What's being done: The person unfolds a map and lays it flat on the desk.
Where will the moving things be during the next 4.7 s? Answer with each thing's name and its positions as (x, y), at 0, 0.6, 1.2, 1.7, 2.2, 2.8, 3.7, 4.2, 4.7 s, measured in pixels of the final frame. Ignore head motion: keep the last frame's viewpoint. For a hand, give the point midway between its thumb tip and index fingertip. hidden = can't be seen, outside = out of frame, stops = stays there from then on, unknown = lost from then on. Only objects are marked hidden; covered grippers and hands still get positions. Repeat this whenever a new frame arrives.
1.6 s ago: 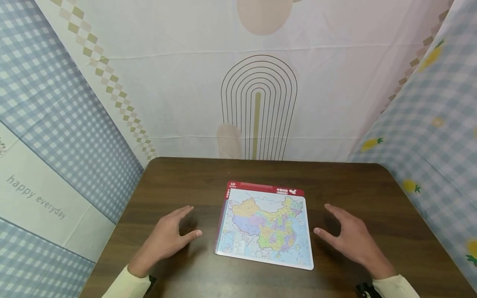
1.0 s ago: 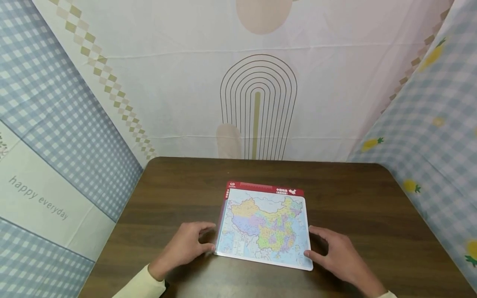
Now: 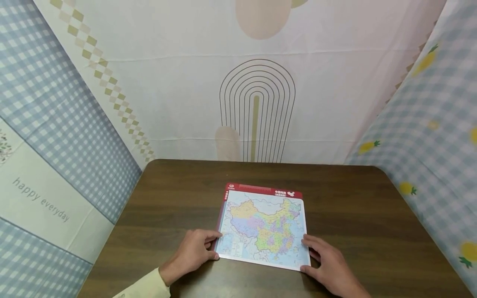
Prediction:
red-edged folding map of China: (263, 226) (264, 226) (261, 224) (260, 224) (256, 221) (257, 221) (254, 218) stops
left hand: (223, 247) (223, 246) (221, 245) (221, 246) (221, 251) (223, 249) (229, 259) (226, 250) (210, 201)
right hand: (300, 255) (301, 256) (300, 255) (300, 254) (299, 243) (299, 241) (299, 223) (299, 226) (277, 240)

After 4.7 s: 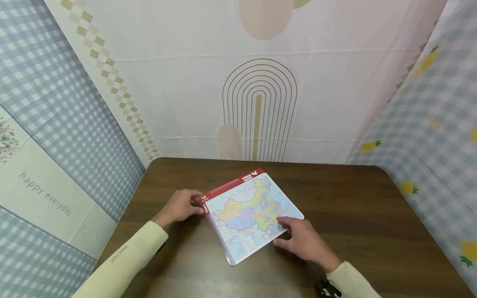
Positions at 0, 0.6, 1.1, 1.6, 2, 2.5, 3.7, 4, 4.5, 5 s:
red-edged folding map of China: (250, 214) (250, 213) (250, 213) (251, 211) (252, 209) (256, 208) stops
left hand: (205, 203) (206, 201) (207, 202) (207, 204) (209, 211) (212, 216) (221, 239) (221, 238) (221, 228) (221, 230)
right hand: (277, 230) (250, 254) (239, 253) (242, 252) (253, 248) (267, 244) (287, 227) stops

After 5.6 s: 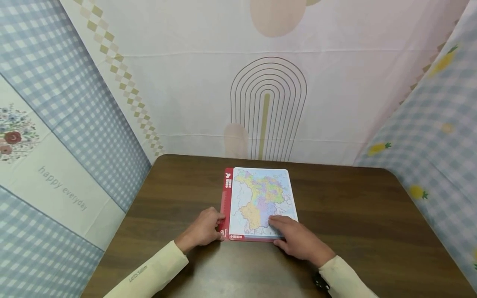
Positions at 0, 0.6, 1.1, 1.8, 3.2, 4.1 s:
red-edged folding map of China: (259, 204) (259, 204) (259, 203) (262, 202) (261, 203) (273, 205)
left hand: (228, 230) (227, 230) (227, 228) (227, 229) (218, 233) (180, 233)
right hand: (273, 230) (243, 230) (236, 231) (249, 223) (318, 207) (366, 240)

